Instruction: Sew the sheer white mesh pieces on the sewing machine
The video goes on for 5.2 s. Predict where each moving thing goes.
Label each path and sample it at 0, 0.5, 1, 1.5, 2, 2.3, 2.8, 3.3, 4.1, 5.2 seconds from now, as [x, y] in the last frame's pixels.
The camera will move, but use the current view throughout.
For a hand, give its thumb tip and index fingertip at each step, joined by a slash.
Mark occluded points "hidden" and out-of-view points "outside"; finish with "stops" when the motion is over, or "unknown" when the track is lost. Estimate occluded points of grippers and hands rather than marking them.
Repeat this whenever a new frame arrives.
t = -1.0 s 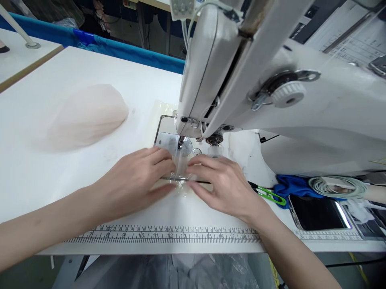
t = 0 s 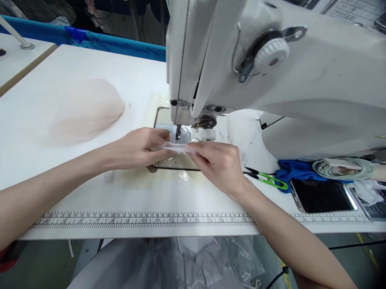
sheer white mesh piece: [178, 149] [178, 160] [178, 154] [177, 147] [176, 146] [176, 144] [176, 142] [176, 141] [176, 139] [176, 148]
left hand: [174, 150]/[162, 163] [164, 172]/[178, 166] [165, 168]/[180, 160] [168, 150]/[180, 143] [163, 161]/[179, 153] [164, 158]/[178, 151] [166, 152]/[180, 146] [166, 148]/[179, 142] [167, 149]/[178, 140] [174, 160]/[179, 146]
right hand: [192, 149]/[186, 150] [185, 167]/[184, 174] [186, 162]/[182, 167] [187, 148]/[181, 150] [188, 155]/[180, 155] [188, 154]/[180, 152] [190, 148]/[181, 147] [191, 146]/[181, 143] [192, 146]/[181, 143] [190, 153]/[181, 152]

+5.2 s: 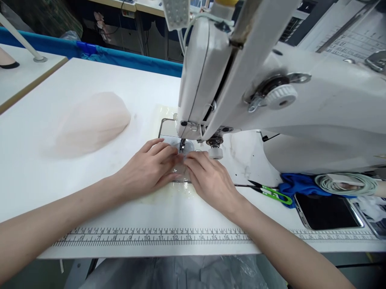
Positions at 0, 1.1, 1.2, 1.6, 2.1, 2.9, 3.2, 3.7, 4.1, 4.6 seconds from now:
sheer white mesh piece: [180, 161] [184, 162] [184, 162] [181, 166] [180, 166] [179, 159] [180, 158] [179, 155] [179, 152] [178, 151]
left hand: [179, 173]/[183, 159] [181, 177]/[184, 155] [181, 176]/[184, 155] [176, 183]/[181, 168] [172, 176]/[180, 164] [171, 170]/[180, 160] [168, 171]/[179, 163] [174, 175]/[181, 164] [177, 166]/[181, 152] [174, 162]/[177, 146]
right hand: [194, 167]/[185, 165] [191, 163]/[187, 152] [191, 163]/[187, 151] [189, 176]/[185, 169] [189, 177]/[183, 175] [189, 171]/[183, 168] [190, 172]/[182, 168] [194, 170]/[183, 166] [196, 162]/[183, 156] [197, 164]/[184, 156]

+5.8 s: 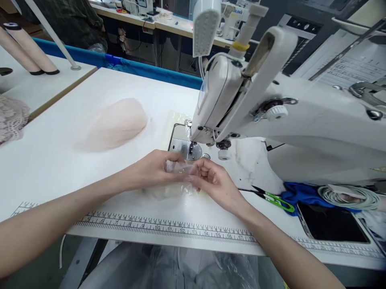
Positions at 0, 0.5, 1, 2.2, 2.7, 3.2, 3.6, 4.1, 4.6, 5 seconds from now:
sheer white mesh piece: [179, 173] [181, 171] [180, 177] [180, 179] [182, 168] [186, 168] [187, 165] [188, 165] [191, 163] [191, 161]
left hand: [190, 174]/[184, 172] [186, 165]/[185, 169] [190, 172]/[192, 171] [188, 172]/[181, 177] [184, 168]/[186, 154] [185, 179]/[192, 171] [188, 176]/[191, 167] [189, 174]/[194, 163] [187, 169]/[195, 160] [188, 166]/[195, 158]
right hand: [189, 175]/[193, 174] [192, 173]/[195, 167] [190, 173]/[195, 169] [195, 175]/[189, 175] [192, 167]/[190, 171] [194, 163]/[193, 165] [195, 164]/[190, 153] [213, 164]/[199, 159] [208, 166]/[198, 161] [209, 165]/[199, 161]

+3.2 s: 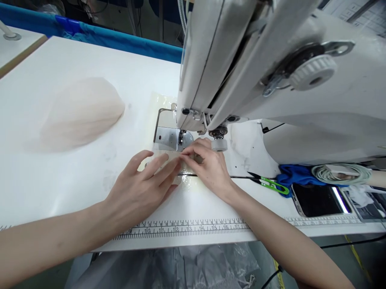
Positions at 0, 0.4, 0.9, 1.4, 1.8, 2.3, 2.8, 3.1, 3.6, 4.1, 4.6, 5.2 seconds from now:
sheer white mesh piece: [175, 162] [176, 159] [177, 158] [180, 156] [180, 153] [180, 151] [180, 150] [177, 157] [178, 153] [179, 155] [179, 147] [179, 148]
left hand: [174, 176]/[181, 165] [177, 172]/[181, 161] [178, 169]/[184, 155] [176, 164]/[185, 152] [177, 160]/[185, 149] [178, 160]/[186, 150] [177, 157]/[187, 146] [171, 172]/[172, 165] [176, 161]/[182, 150] [172, 164]/[184, 157] [172, 157]/[183, 149] [170, 160]/[180, 152]
right hand: [184, 155]/[183, 158] [185, 157]/[179, 143] [205, 154]/[190, 149] [200, 157]/[188, 152] [201, 156]/[189, 152] [201, 155]/[190, 151] [201, 154]/[190, 148] [193, 158]/[183, 156] [191, 156]/[184, 157] [191, 162]/[185, 161] [190, 155]/[185, 154] [186, 161]/[183, 155]

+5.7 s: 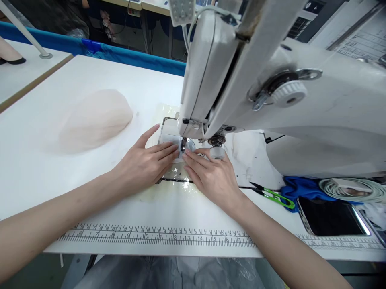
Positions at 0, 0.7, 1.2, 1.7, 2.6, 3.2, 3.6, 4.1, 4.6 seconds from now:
left hand: [172, 160]/[181, 155] [177, 166]/[182, 148] [164, 153]/[180, 154] [169, 159]/[182, 157] [168, 162]/[184, 156] [166, 161]/[183, 155] [167, 163]/[182, 157] [171, 162]/[183, 155] [170, 160]/[181, 153]
right hand: [188, 164]/[185, 156] [188, 164]/[186, 154] [197, 168]/[182, 168] [190, 163]/[187, 158] [191, 161]/[187, 156] [188, 170]/[184, 163] [188, 173]/[185, 167] [189, 170]/[185, 164] [186, 172]/[184, 164]

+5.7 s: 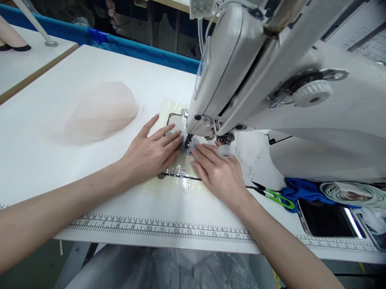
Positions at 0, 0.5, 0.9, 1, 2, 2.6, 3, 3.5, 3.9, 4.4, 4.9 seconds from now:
sheer white mesh piece: [185, 144] [175, 182] [157, 189] [150, 192] [68, 94] [104, 110] stops
sheer white mesh piece: hidden hidden hidden hidden hidden hidden [248, 156] [245, 157] [282, 164] [302, 232] [230, 248]
left hand: [177, 150]/[184, 140] [172, 169]/[167, 177] [125, 220]/[128, 217] [110, 274]/[118, 278] [35, 51]/[61, 67] [75, 84]/[91, 86] unknown
right hand: [195, 161]/[193, 149] [189, 188]/[187, 168] [155, 180]/[147, 184] [152, 177]/[136, 179] [83, 100]/[71, 69] [134, 122]/[135, 97] [212, 178]/[195, 173] [269, 157]/[256, 151] [308, 153]/[284, 146] [292, 229]/[295, 231] [232, 187]/[224, 191]

